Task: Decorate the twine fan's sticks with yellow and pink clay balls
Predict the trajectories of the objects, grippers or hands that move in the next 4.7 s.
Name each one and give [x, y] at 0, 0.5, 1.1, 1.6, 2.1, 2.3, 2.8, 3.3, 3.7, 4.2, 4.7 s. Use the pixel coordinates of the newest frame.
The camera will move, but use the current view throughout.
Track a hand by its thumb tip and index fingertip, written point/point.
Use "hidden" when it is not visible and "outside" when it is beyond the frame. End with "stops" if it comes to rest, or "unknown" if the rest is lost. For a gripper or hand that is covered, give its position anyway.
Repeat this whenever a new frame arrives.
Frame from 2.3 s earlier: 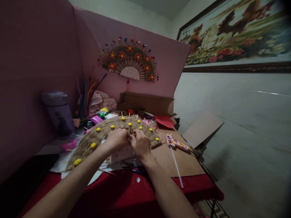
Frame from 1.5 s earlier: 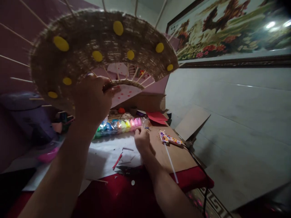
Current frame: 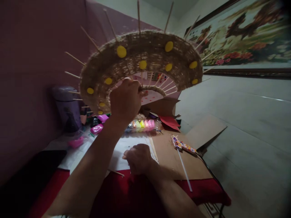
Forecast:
twine fan with yellow clay dots: [139, 64] [130, 83] [129, 89] [127, 88] [138, 91] [148, 102] [144, 103] [159, 103] [154, 97] [139, 91] [132, 83]
left hand: [144, 90]/[141, 91] [141, 101]/[136, 100] [141, 104]/[134, 104] [141, 104]/[133, 102] [148, 107]/[143, 106] [156, 117]/[152, 117] [153, 118]/[151, 118] [161, 120]/[159, 121] [155, 114]/[154, 115] [146, 106]/[142, 106] [144, 101]/[137, 99]
right hand: [125, 156]/[125, 158] [128, 149]/[133, 155] [144, 133]/[140, 137] [141, 135]/[140, 133] [142, 133]/[141, 134] [140, 137]/[138, 139] [143, 137]/[140, 138] [141, 138]/[140, 142] [139, 140]/[137, 142] [138, 136]/[137, 140] [137, 138]/[137, 141]

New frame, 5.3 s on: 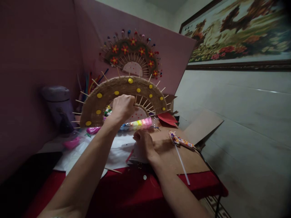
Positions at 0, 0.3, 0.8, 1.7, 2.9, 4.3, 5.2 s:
twine fan with yellow clay dots: [126, 91] [129, 99] [127, 105] [130, 112] [128, 113] [128, 116] [127, 115]
left hand: [137, 108]/[133, 105] [139, 113]/[135, 111] [136, 119]/[133, 116] [138, 126]/[136, 123] [136, 125]/[135, 122] [135, 129]/[135, 124] [136, 113]/[133, 113]
right hand: [136, 137]/[134, 136] [135, 138]/[132, 138] [136, 137]/[132, 136] [139, 137]/[133, 136] [137, 133]/[134, 134] [137, 134]/[134, 136] [135, 127]/[133, 131]

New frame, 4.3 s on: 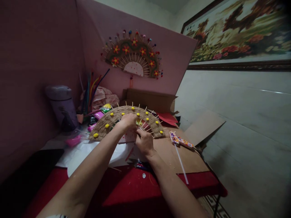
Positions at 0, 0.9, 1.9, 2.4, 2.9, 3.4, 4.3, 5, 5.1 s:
magenta clay packet: [99, 115] [99, 115] [99, 115] [99, 115] [96, 111] [99, 112] [96, 99] [101, 106] [98, 102]
left hand: [135, 129]/[135, 124] [136, 113]/[134, 113] unknown
right hand: [137, 133]/[134, 135] [134, 126]/[133, 130] [131, 131]/[130, 133] stops

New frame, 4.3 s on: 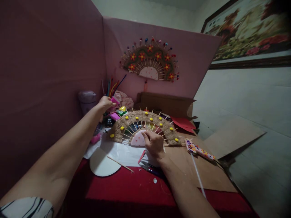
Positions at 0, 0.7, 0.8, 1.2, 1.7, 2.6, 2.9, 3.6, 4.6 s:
magenta clay packet: [115, 102] [119, 108] [116, 105] hidden hidden hidden hidden [135, 132] [139, 130]
light pink clay in clear bag: [95, 139] [95, 139] [95, 139] [95, 139] [95, 139] [93, 139] [107, 136] [143, 129] [148, 126]
left hand: [118, 105]/[116, 103] [117, 113]/[119, 111] [113, 110]/[115, 108] [115, 117]/[114, 115] unknown
right hand: [144, 133]/[142, 134] [144, 133]/[143, 134] [144, 133]/[143, 134] [144, 133]/[142, 134] [144, 133]/[142, 134] [144, 133]/[143, 135] [144, 133]/[143, 134] [149, 127]/[149, 129] [154, 123]/[153, 126]

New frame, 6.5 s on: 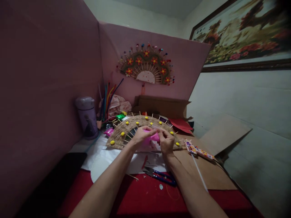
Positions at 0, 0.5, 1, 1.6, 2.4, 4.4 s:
left hand: [155, 130]/[151, 132] [157, 134]/[153, 133] [144, 121]/[155, 127] [147, 125]/[155, 123] [141, 119]/[154, 123] [156, 129]/[152, 131]

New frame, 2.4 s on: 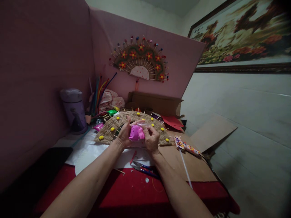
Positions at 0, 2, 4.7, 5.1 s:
magenta clay packet: [134, 133] [138, 136] [86, 131] [88, 132]
left hand: [130, 115]/[145, 119] [145, 125]/[142, 127] [94, 112]/[93, 113] [98, 117]/[93, 123]

